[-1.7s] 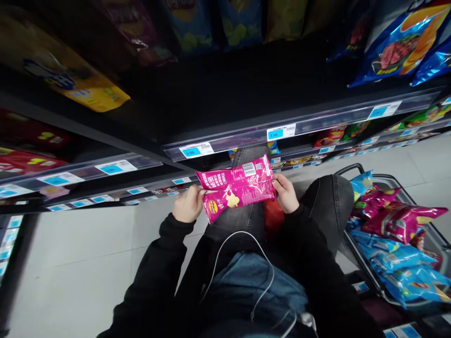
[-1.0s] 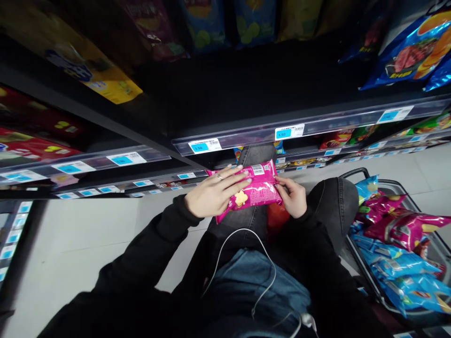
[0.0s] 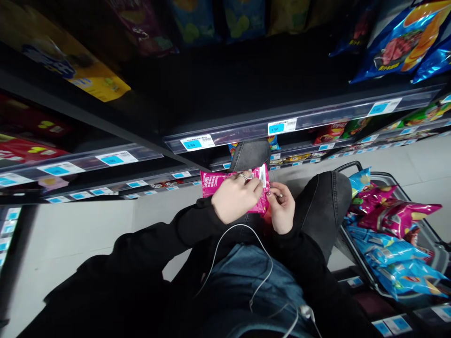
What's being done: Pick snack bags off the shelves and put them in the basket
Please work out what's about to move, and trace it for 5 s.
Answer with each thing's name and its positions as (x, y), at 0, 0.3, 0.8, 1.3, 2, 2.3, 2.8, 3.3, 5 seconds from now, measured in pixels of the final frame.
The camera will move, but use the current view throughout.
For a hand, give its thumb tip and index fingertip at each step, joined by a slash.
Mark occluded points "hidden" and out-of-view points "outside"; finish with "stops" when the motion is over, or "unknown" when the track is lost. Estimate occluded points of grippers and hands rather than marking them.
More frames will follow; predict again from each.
pink chip bag with white back seam: (235, 190) (237, 195) (237, 199) (236, 201) (240, 207) (243, 210) (245, 211) (244, 211) (240, 205)
left hand: (257, 190)/(258, 186) (256, 188)/(253, 188) (258, 194)/(258, 195) (247, 195)/(248, 197) (235, 208)/(237, 208) (240, 204)/(239, 205) (234, 204)/(234, 205) (221, 210)/(224, 210) (212, 217)/(221, 211)
right hand: (268, 192)/(271, 185) (267, 194)/(265, 187) (270, 193)/(265, 195) (270, 193)/(265, 194) (269, 193)/(269, 200) (271, 191)/(271, 199) (271, 191)/(271, 198) (272, 190)/(271, 198) (268, 184)/(267, 187)

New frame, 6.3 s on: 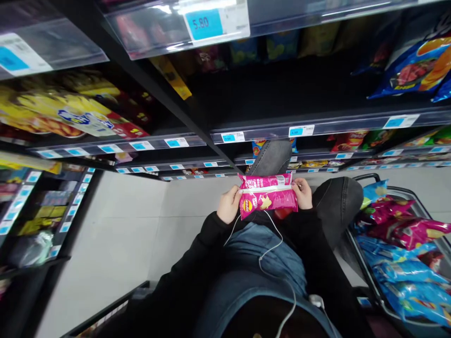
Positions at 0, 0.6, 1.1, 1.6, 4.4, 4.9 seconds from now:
pink chip bag with white back seam: (267, 194) (265, 193) (265, 198) (259, 200) outside outside
pink Lay's chip bag: hidden hidden hidden hidden (437, 230) (433, 220)
left hand: (242, 190)/(240, 198) (243, 195)/(240, 193) (250, 201)/(249, 203) (238, 192)/(241, 197) (327, 203)/(321, 202) (426, 245)/(435, 216)
right hand: (292, 183)/(294, 184) (290, 181)/(290, 178) (252, 194)/(255, 194) (250, 191)/(257, 185) unknown

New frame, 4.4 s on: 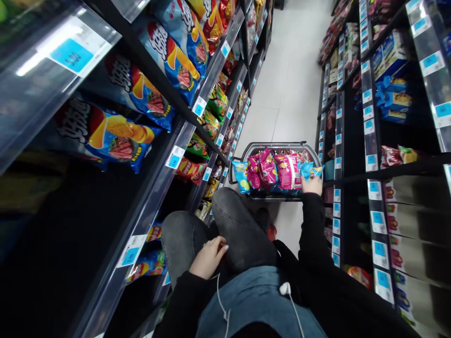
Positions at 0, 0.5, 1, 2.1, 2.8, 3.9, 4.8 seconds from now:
pink chip bag with white back seam: (288, 172) (286, 170) (285, 166) (285, 156) stops
pink Lay's chip bag: (268, 168) (264, 164) (261, 169) (282, 174) (306, 173) (306, 168) (308, 173)
left hand: (226, 245)/(226, 245) (278, 177)/(263, 160) (260, 181)/(254, 166) (283, 190)/(274, 173) (262, 181)/(245, 169) (263, 186)/(260, 170) (263, 169)/(257, 161)

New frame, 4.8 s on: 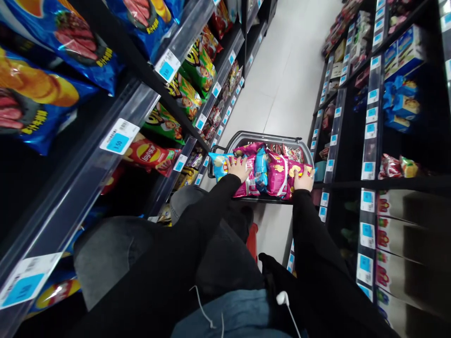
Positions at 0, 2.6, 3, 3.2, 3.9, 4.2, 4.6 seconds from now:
pink Lay's chip bag: (300, 177) (226, 136) stops
pink chip bag with white back seam: (245, 176) (278, 157) stops
gray shopping basket: (266, 168) (268, 147) (257, 152) (254, 157) (248, 167) stops
left hand: (251, 166)/(245, 156) (250, 181)/(246, 182) unknown
right hand: (296, 171)/(305, 166) (276, 196)/(274, 198) (285, 186)/(287, 189) (293, 181)/(297, 184) (273, 187)/(278, 179) (261, 190)/(267, 178) (261, 192)/(261, 183)

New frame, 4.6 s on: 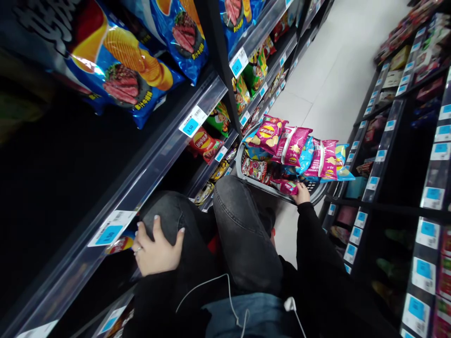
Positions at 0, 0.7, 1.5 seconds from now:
pink chip bag with white back seam: (323, 159) (319, 152) (320, 150)
right hand: (292, 194)/(293, 185) (307, 152)/(319, 143) (324, 153)/(333, 143)

